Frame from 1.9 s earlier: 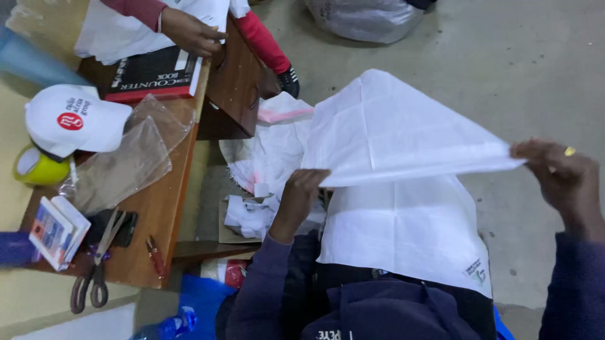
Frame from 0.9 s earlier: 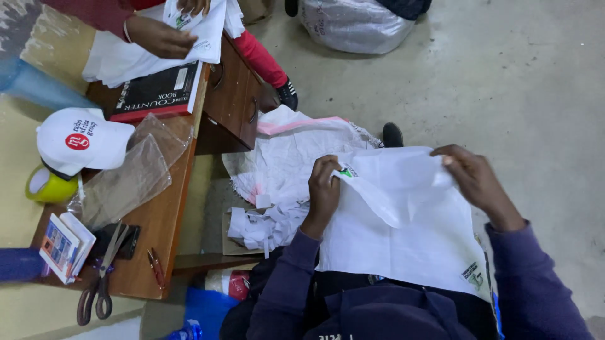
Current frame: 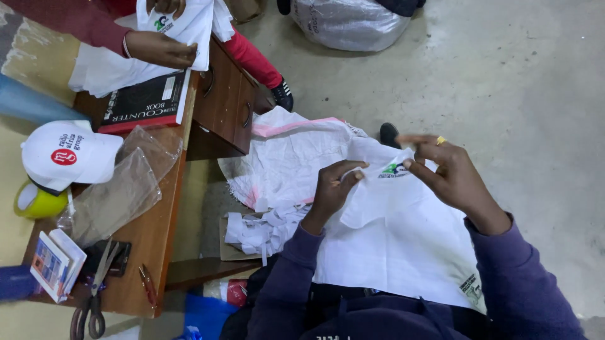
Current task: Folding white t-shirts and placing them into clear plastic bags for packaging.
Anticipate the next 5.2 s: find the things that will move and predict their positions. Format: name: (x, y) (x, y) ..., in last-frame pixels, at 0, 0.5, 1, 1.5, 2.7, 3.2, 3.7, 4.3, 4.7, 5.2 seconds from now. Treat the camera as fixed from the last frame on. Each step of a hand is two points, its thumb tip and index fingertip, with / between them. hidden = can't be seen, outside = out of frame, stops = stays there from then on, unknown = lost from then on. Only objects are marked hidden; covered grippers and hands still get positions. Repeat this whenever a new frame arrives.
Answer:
white cloth with green logo: (388, 189) (387, 158) (391, 138) (399, 133) (393, 224) (399, 221) (393, 214) (383, 209) stops
black padded jacket: hidden hidden hidden hidden (255, 314) (255, 314) (266, 311) (229, 332) outside (223, 329)
left hand: (364, 173)/(367, 166) (320, 155)/(325, 145) (283, 131)/(285, 125) (315, 131)/(305, 123) (297, 275)/(301, 269) (312, 281)/(316, 278) (309, 322)/(283, 278) (148, 334)/(153, 334) (191, 323)/(194, 321) (305, 308)/(297, 293)
right hand: (398, 159)/(410, 167) (454, 105)/(455, 99) (545, 99)/(555, 97) (487, 85)/(489, 80) (500, 298)/(486, 292) (504, 298)/(491, 295) (427, 250)/(421, 239) (413, 270)/(402, 253) (410, 270)/(401, 254) (410, 274)/(399, 269)

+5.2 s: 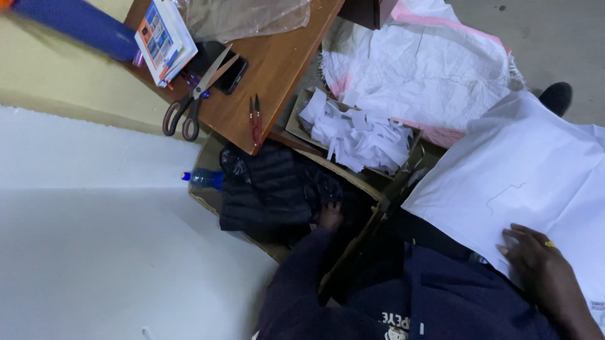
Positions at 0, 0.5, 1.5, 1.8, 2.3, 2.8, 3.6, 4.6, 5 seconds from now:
white cloth with green logo: (520, 179) (520, 179) (535, 191) (535, 189) (535, 190) (531, 185) (536, 187) (536, 195) (535, 192)
black padded jacket: (269, 189) (255, 192) (253, 175) stops
left hand: (344, 213)/(343, 196) (208, 144)/(210, 143) (409, 202)/(419, 195) (413, 166)/(419, 158) (404, 206)/(414, 201) (413, 187)/(416, 184) (407, 205)/(423, 201) (407, 195)/(409, 195) (441, 167)/(449, 162)
right hand: (506, 256)/(495, 245) (509, 252)/(494, 238) (427, 197)/(429, 195) (419, 193)/(424, 181) (433, 175)/(438, 176) (427, 175)/(432, 181) (440, 174)/(438, 183) (437, 174)/(436, 182) (430, 185)/(437, 174)

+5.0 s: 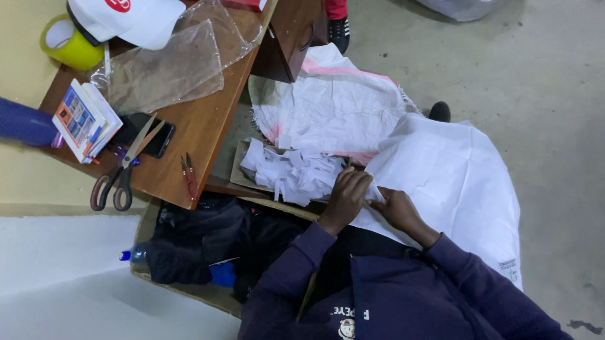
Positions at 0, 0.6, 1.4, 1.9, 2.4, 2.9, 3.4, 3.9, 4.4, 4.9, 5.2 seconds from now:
white cloth with green logo: (446, 189) (451, 195) (457, 198) (474, 173) (511, 90) (514, 117) (463, 230) (465, 205) (450, 201) stops
left hand: (369, 184)/(373, 179) (365, 208)/(366, 205) (340, 197)/(355, 200) (380, 156)/(389, 162) (415, 98)/(414, 97) (380, 92)/(415, 81) (336, 238)/(341, 239) (379, 131)/(362, 141) (377, 135)/(377, 136) (359, 165)/(357, 167) (362, 182)/(357, 175)
right hand: (367, 202)/(371, 191) (364, 204)/(368, 197) (387, 231)/(389, 211) (574, 224)/(556, 204) (570, 178)/(560, 166) outside outside/(523, 333) (582, 213)/(576, 209) (543, 194)/(540, 191) (550, 236)/(517, 235) (520, 249)/(521, 248)

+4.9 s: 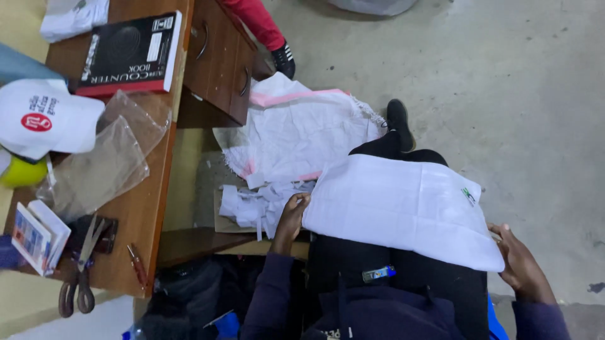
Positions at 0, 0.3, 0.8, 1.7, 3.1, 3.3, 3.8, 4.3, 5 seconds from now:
white cloth with green logo: (397, 210) (402, 209) (385, 209) (399, 94) (396, 205) stops
clear plastic bag: (123, 137) (123, 137) (123, 137) (123, 137) (123, 137) (120, 144) (249, 133) (413, 231) (421, 192)
left hand: (308, 196)/(310, 197) (316, 210)/(312, 204) (380, 250)/(380, 252) (343, 135)/(341, 135) (258, 167)/(253, 158) (150, 156)/(125, 154) (300, 205)/(299, 186) (351, 202)/(348, 188) (340, 219)/(341, 221)
right hand: (503, 222)/(478, 225) (480, 241)/(485, 237) (393, 171)/(399, 153) (454, 123)/(459, 127) (447, 188)/(469, 160) (442, 181)/(462, 155) (429, 191)/(417, 169) (454, 208)/(443, 204) (375, 241)/(364, 208)

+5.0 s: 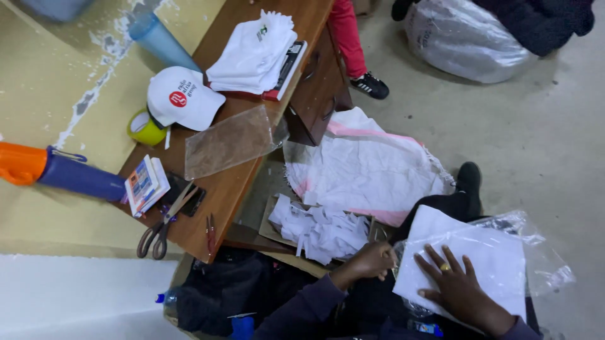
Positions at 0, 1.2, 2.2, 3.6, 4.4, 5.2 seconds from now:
clear plastic bag: (487, 260) (513, 229) stops
bundle of folded white cloths: (253, 55) (252, 48) (467, 264) (442, 286) (439, 279) (439, 269)
left hand: (392, 258)/(392, 260) (243, 57)/(243, 46) (449, 289)/(457, 274) (402, 205)/(402, 207) (388, 230)/(381, 224) (393, 283)/(406, 277)
right hand: (420, 294)/(417, 257) (424, 277)/(421, 265) (523, 266)/(458, 255) (486, 301)/(498, 289) (487, 268)/(497, 276) (484, 268)/(496, 257)

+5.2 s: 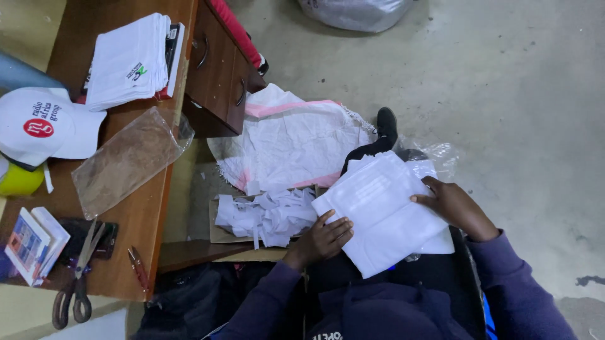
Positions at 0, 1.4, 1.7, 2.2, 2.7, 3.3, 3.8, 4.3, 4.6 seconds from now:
bundle of folded white cloths: (380, 212) (407, 208) (410, 220) (407, 217) (411, 208) (401, 222) (411, 220) (407, 220) (411, 203)
left hand: (346, 242)/(355, 231) (367, 207)/(362, 194) (356, 212)/(365, 211) (361, 211)/(366, 211) (367, 220)/(362, 223) (345, 241)/(345, 238) (372, 216)/(369, 200) (365, 227)/(368, 214) (372, 215)/(373, 204)
right hand: (415, 197)/(421, 183) (435, 247)/(430, 238) (451, 304)/(418, 244) (420, 216)/(414, 194) (394, 232)/(383, 210) (433, 240)/(415, 226) (458, 277)/(438, 222) (452, 235)/(442, 220) (500, 201)/(455, 211)

